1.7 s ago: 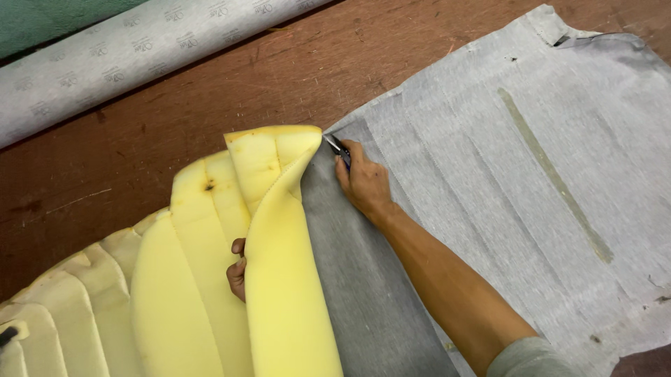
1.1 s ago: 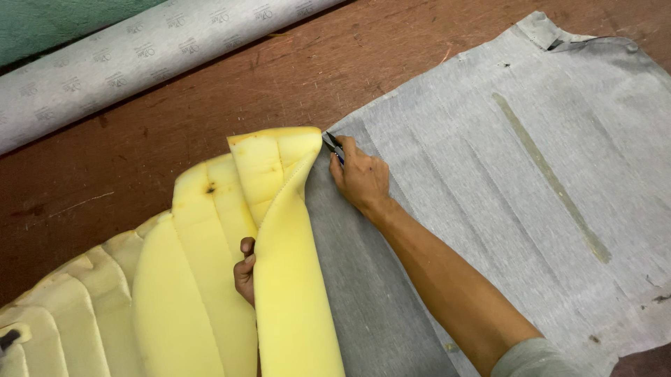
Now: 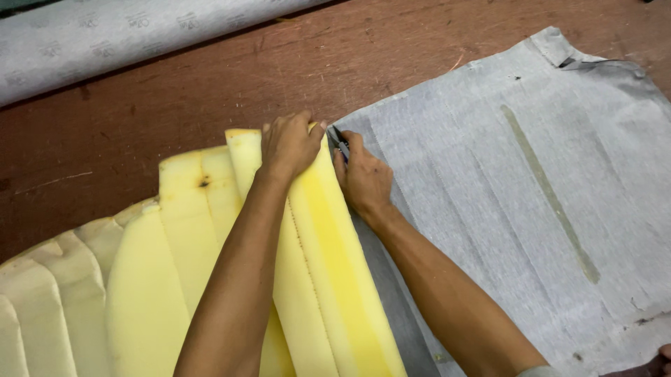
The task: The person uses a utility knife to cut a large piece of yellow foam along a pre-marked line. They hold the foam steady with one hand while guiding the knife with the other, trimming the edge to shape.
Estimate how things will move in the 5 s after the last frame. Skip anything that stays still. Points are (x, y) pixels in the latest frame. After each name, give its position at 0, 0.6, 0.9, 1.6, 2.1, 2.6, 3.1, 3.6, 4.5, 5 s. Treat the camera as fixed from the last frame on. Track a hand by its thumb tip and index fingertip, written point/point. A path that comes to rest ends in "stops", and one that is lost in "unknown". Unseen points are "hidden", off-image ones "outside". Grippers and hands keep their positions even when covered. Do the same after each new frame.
yellow foam sheet: (299, 257) (296, 257) (293, 261) (144, 304) (193, 303) (228, 305) (320, 307) (203, 324) outside (223, 314)
blue thread snips: (340, 142) (334, 141) (342, 145) (394, 208) (412, 250) (429, 240) (403, 250) (341, 327) outside outside
gray fabric sheet: (514, 209) (514, 209) (514, 209) (514, 209) (469, 251) (485, 268) (479, 287) outside stops
left hand: (323, 124)/(310, 118) (318, 124)/(312, 127) (309, 134)/(303, 135) (2, 204)/(24, 217) (144, 325)/(101, 288) outside outside outside outside outside/(305, 343)
right hand: (335, 152)/(345, 135) (333, 152)/(339, 136) (338, 152)/(345, 136) (391, 213)/(390, 197) (414, 258)/(410, 244) (433, 248)/(431, 234) (370, 268)/(367, 262) (342, 329)/(332, 316) outside outside/(401, 365)

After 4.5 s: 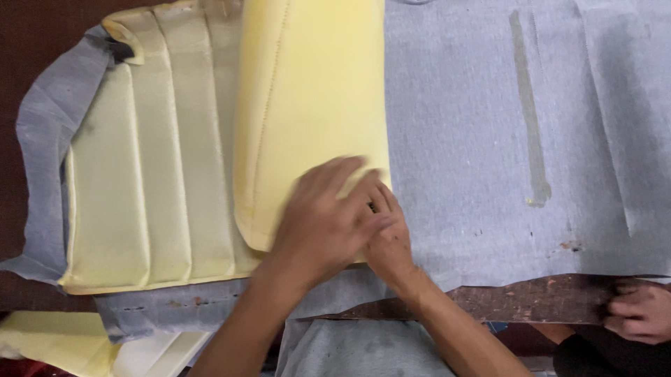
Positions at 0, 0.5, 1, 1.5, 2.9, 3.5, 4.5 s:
yellow foam sheet: (312, 115) (338, 112) (321, 123) (321, 123) (324, 121) (310, 111) (311, 106)
blue thread snips: (372, 207) (459, 239) (419, 252) (419, 269) (413, 250) (406, 251) (405, 252)
left hand: (389, 219)/(371, 176) (388, 196)/(396, 165) (383, 276)/(403, 246) (396, 251)/(401, 239) (397, 254)/(404, 245) (389, 257)/(396, 247) (389, 254)/(394, 247)
right hand: (352, 221)/(352, 195) (450, 244)/(456, 227) (414, 264)/(426, 236) (414, 286)/(430, 258) (410, 265)/(421, 243) (401, 262)/(415, 244) (399, 262)/(415, 243)

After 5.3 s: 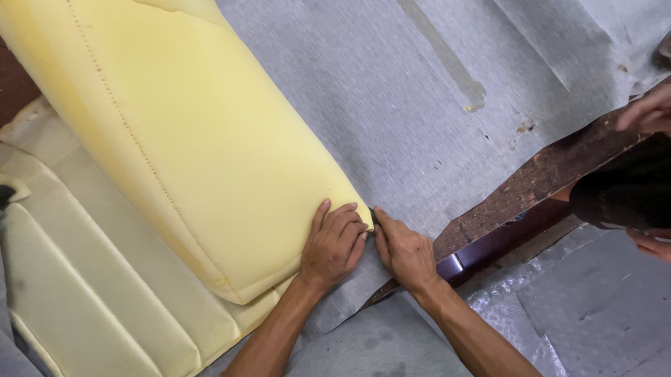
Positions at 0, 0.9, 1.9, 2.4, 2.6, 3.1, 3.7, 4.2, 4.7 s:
yellow foam sheet: (194, 141) (186, 146) (190, 135) (187, 137) (192, 143) (187, 131) (181, 137) stops
blue thread snips: (373, 218) (375, 226) (368, 214) (401, 223) (406, 214) (407, 214) (376, 222) (371, 223) (363, 212)
left hand: (364, 235)/(363, 228) (358, 237)/(357, 229) (353, 236)/(354, 229) (355, 238)/(354, 227) (376, 250)/(371, 228) (349, 228)/(357, 208) (355, 214)/(351, 206) (354, 216)/(349, 212) (354, 215)/(348, 212)
right hand: (377, 229)/(377, 207) (375, 235)/(378, 210) (369, 226)/(372, 202) (393, 226)/(401, 205) (394, 222)/(409, 198) (397, 221)/(413, 197) (377, 235)/(381, 205) (372, 236)/(374, 206) (364, 225)/(365, 196)

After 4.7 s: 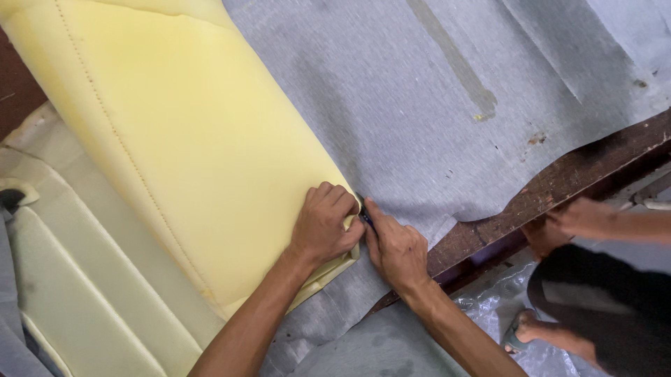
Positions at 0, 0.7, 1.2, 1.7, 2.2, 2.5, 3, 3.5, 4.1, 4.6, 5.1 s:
yellow foam sheet: (189, 141) (195, 143) (187, 138) (181, 139) (178, 142) (180, 142) (181, 142) (181, 137) (214, 130) (197, 150) (191, 150)
blue thread snips: (366, 215) (376, 218) (363, 209) (358, 204) (356, 205) (347, 196) (352, 198) (339, 188) (385, 185) (371, 190) (343, 200)
left hand: (357, 217)/(350, 214) (347, 218)/(343, 216) (347, 222)/(344, 218) (343, 222)/(339, 218) (339, 224)/(333, 224) (338, 227)/(333, 226) (337, 227)/(332, 227) (333, 232)/(329, 231) (372, 202)/(350, 208) (340, 230)/(334, 211) (333, 218)/(325, 205)
right hand: (367, 227)/(368, 199) (375, 227)/(378, 201) (364, 223)/(366, 195) (362, 216)/(362, 193) (357, 218)/(360, 190) (346, 208)/(350, 181) (351, 210)/(356, 184) (339, 200)/(342, 176) (376, 192)/(395, 169) (363, 196)/(378, 171) (344, 211)/(345, 183)

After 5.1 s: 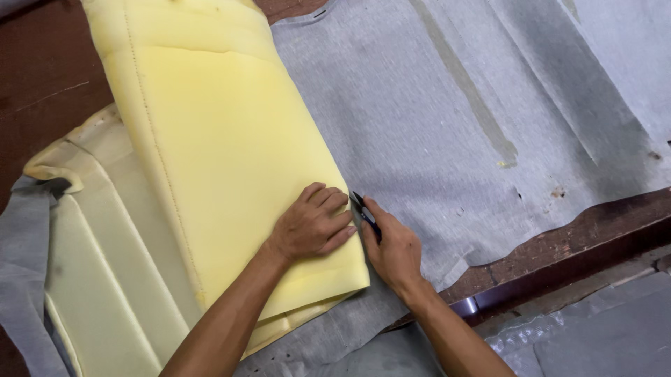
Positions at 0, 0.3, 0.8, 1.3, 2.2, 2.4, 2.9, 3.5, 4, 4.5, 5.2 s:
yellow foam sheet: (236, 152) (226, 155) (215, 154) stops
blue thread snips: (365, 214) (360, 214) (357, 210) (356, 208) (350, 198) (351, 199) (351, 207) (352, 200) (351, 206) (349, 199) (353, 199)
right hand: (364, 224)/(368, 197) (366, 231)/(368, 202) (362, 227)/(365, 197) (360, 226)/(364, 196) (350, 209)/(355, 185) (350, 212)/(355, 189) (355, 217)/(359, 198) (352, 209)/(356, 189) (356, 218)/(360, 203) (352, 214)/(355, 188) (356, 211)/(360, 189)

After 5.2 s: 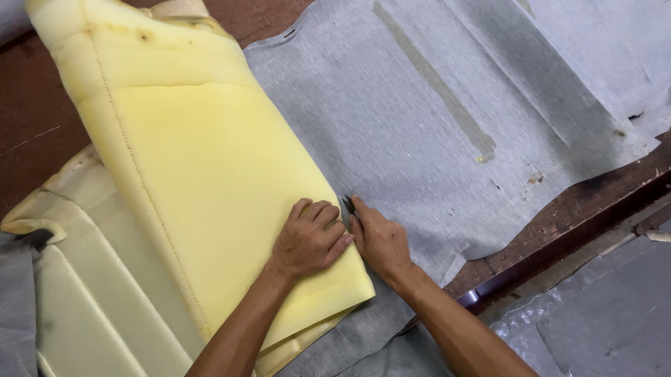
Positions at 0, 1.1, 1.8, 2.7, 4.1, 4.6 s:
yellow foam sheet: (210, 178) (212, 181) (211, 182) (215, 182) (210, 188) (215, 192)
blue thread snips: (349, 207) (350, 205) (351, 219) (357, 223) (360, 227) (362, 229)
left hand: (350, 236)/(337, 232) (354, 240)/(339, 235) (354, 238)/(340, 234) (350, 240)/(337, 228) (349, 224)/(326, 208) (350, 226)/(327, 212)
right hand: (353, 219)/(355, 197) (353, 215)/(355, 196) (356, 232)/(356, 208) (358, 232)/(360, 211) (360, 235)/(362, 214) (360, 236)/(362, 216)

